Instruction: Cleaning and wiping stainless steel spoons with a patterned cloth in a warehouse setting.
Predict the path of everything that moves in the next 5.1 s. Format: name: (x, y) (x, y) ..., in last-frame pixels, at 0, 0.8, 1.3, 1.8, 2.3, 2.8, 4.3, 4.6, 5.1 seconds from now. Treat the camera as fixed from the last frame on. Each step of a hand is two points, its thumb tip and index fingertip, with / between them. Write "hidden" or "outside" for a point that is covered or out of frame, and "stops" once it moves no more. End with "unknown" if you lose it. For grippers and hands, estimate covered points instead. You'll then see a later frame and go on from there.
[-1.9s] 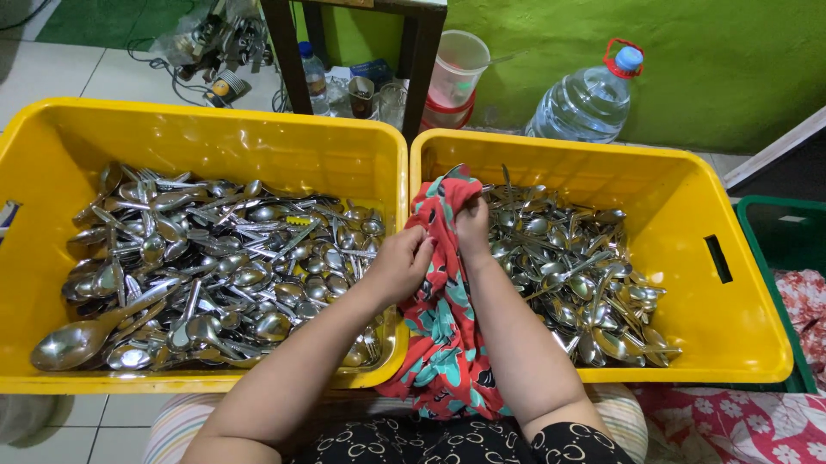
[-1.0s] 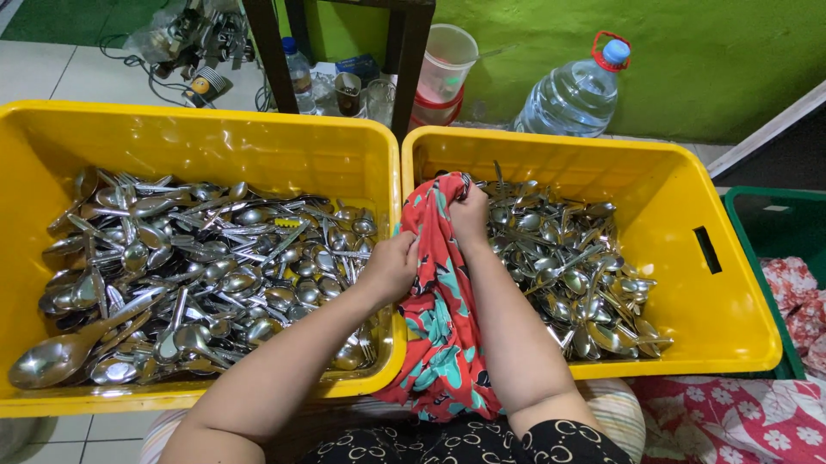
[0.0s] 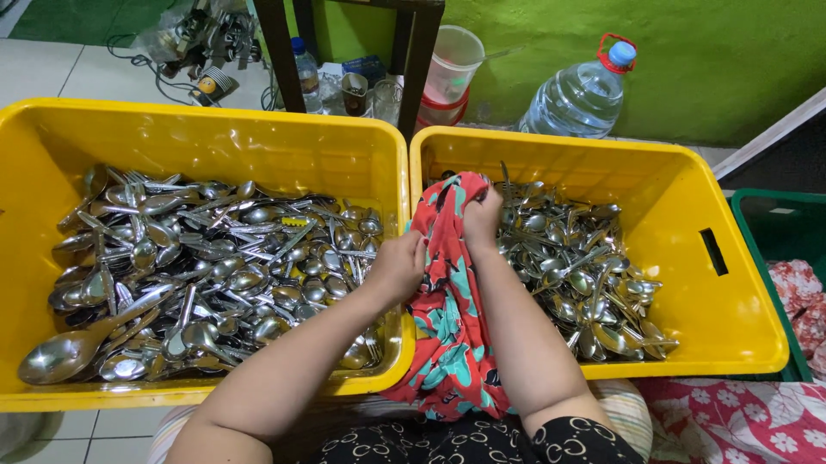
red floral patterned cloth: (448, 299) (451, 299) (450, 301) (445, 305) (448, 300) (453, 299) (450, 305) (436, 312) (422, 319)
stainless steel spoon: hidden (433, 222) (432, 208) (432, 194) (434, 195) hidden (434, 190) (402, 213) (374, 221)
left hand: (428, 241)/(425, 251) (421, 247)/(421, 256) (428, 242)/(423, 254) (418, 240)/(420, 250) (420, 238)/(422, 252) (428, 244)/(428, 252) (427, 238)/(404, 249) (398, 210)/(392, 217) (363, 186)/(363, 196)
right hand: (471, 192)/(460, 186) (446, 196)/(454, 187) (469, 187)/(463, 197) (445, 209)/(441, 205) (428, 203)/(450, 185) (470, 189)/(464, 195) (437, 208)/(435, 207) (395, 240)/(400, 233) (376, 256)/(383, 251)

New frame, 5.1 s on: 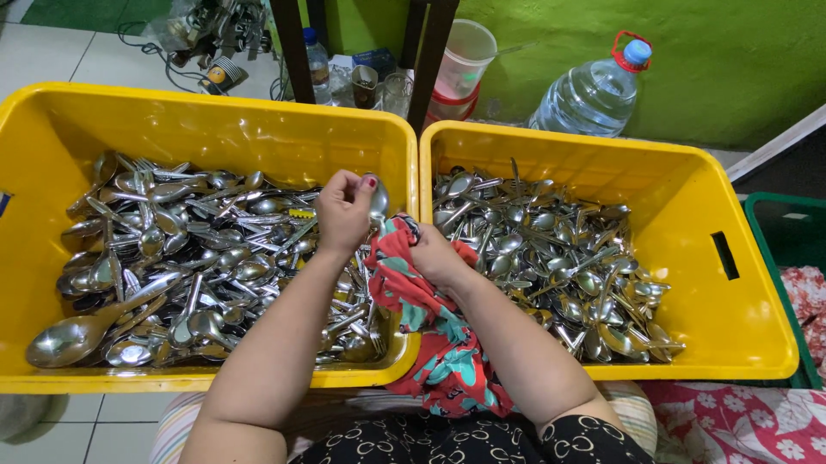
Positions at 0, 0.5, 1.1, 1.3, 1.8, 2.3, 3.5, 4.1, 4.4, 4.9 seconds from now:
red floral patterned cloth: (426, 316) (420, 321) (430, 311) (419, 316) (423, 287) (426, 290) (429, 291) (441, 292) stops
stainless steel spoon: (379, 217) (367, 220) (401, 212) (373, 220) (500, 160) hidden hidden hidden hidden hidden
stainless steel spoon: hidden hidden hidden hidden hidden hidden hidden (369, 192) (421, 202) hidden
left hand: (369, 181)/(369, 191) (350, 172)/(350, 185) (396, 195)/(391, 208) (361, 179)/(359, 191) (363, 190)/(353, 198) (388, 273)/(383, 266) (372, 225)/(372, 236) (372, 204)/(381, 220) (425, 236)/(424, 252) (423, 244)/(422, 258)
right hand: (381, 252)/(388, 246) (377, 269)/(384, 272) (405, 222)/(401, 233) (385, 262)/(380, 262) (437, 223)/(418, 248) (429, 213)/(423, 235) (433, 213)/(413, 208) (449, 193)/(442, 210) (422, 214)/(436, 197) (440, 195)/(448, 183)

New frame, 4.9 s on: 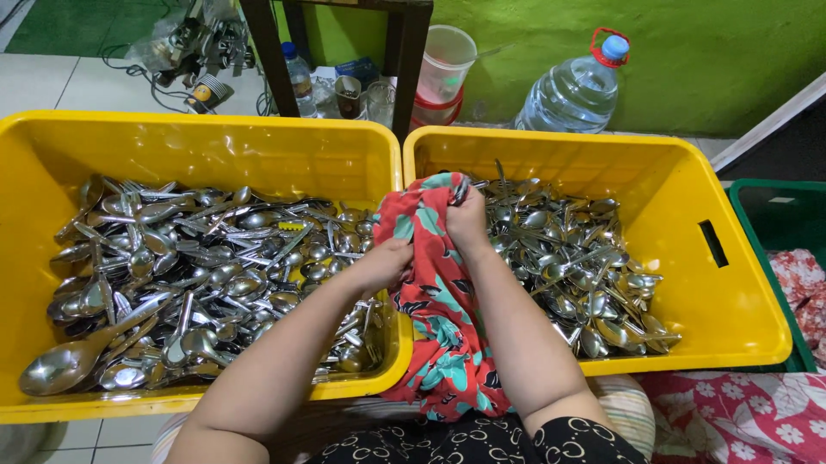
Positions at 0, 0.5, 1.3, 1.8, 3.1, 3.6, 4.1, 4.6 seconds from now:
red floral patterned cloth: (436, 296) (440, 307) (439, 313) (437, 303) (438, 307) (444, 301) (441, 300) (443, 312)
left hand: (414, 249)/(414, 263) (413, 253)/(410, 263) (405, 271)/(393, 294) (394, 239)/(387, 255) (393, 233)/(384, 246) (412, 234)/(411, 255) (409, 235)/(406, 263) (396, 239)/(387, 254)
right hand: (428, 199)/(435, 187) (407, 220)/(415, 205) (426, 251)/(426, 240) (426, 205)/(420, 203) (408, 213)/(411, 203) (461, 208)/(460, 201) (436, 201)/(441, 196) (414, 220)/(408, 220)

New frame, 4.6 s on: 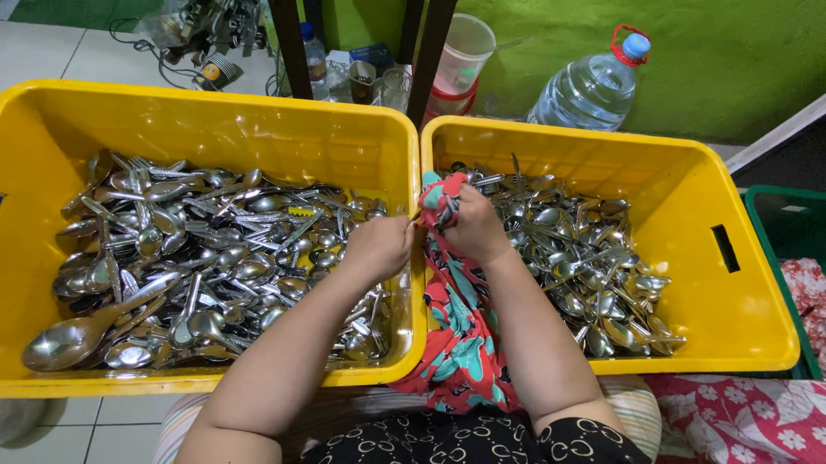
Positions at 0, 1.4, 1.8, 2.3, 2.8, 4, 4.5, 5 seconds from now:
stainless steel spoon: (418, 217) (421, 224) (431, 205) (433, 203) (429, 208) (448, 209) (437, 204) (427, 204)
left hand: (413, 227)/(402, 243) (418, 237)/(409, 255) (422, 222)/(413, 239) (427, 224)/(423, 244) (428, 229)/(421, 248) (445, 240)/(440, 263) (434, 229)/(429, 249) (427, 234)/(424, 257)
right hand: (432, 209)/(427, 209) (431, 210)/(441, 205) (470, 187)/(467, 204) (472, 194)/(461, 205) (440, 206)/(434, 208) (480, 189)/(479, 205) (454, 191)/(440, 204) (438, 208)/(448, 201)

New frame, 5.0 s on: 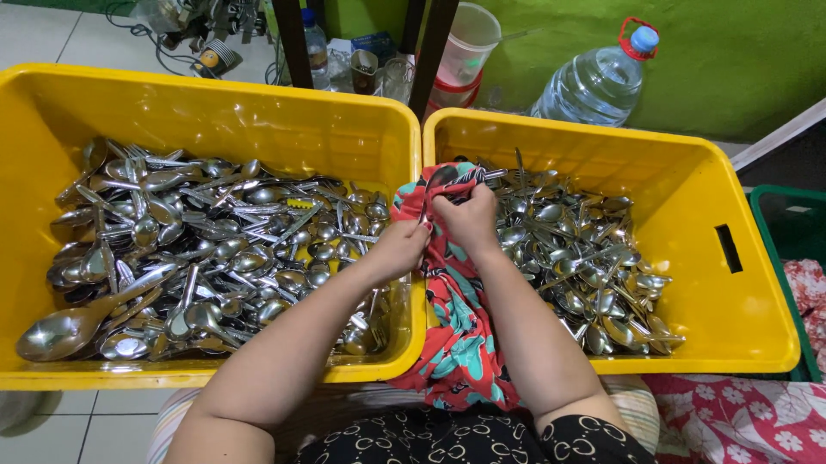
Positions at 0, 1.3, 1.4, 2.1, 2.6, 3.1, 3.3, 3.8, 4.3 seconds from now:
stainless steel spoon: (427, 200) (423, 209) (421, 212) (417, 205) (420, 214) (421, 220) (423, 219) (426, 217) (432, 206)
left hand: (427, 230)/(424, 253) (419, 237)/(419, 257) (420, 239)/(418, 259) (414, 239)/(412, 258) (411, 238)/(410, 255) (410, 236)/(409, 253) (409, 242)/(407, 255) (415, 232)/(419, 247) (426, 228)/(424, 251)
right hand: (438, 204)/(449, 197) (436, 214)/(446, 201) (429, 224)/(439, 209) (435, 196)/(443, 191) (426, 190)/(432, 184) (421, 222)/(437, 191) (414, 213)/(422, 197) (442, 187)/(447, 195) (455, 189)/(449, 187)

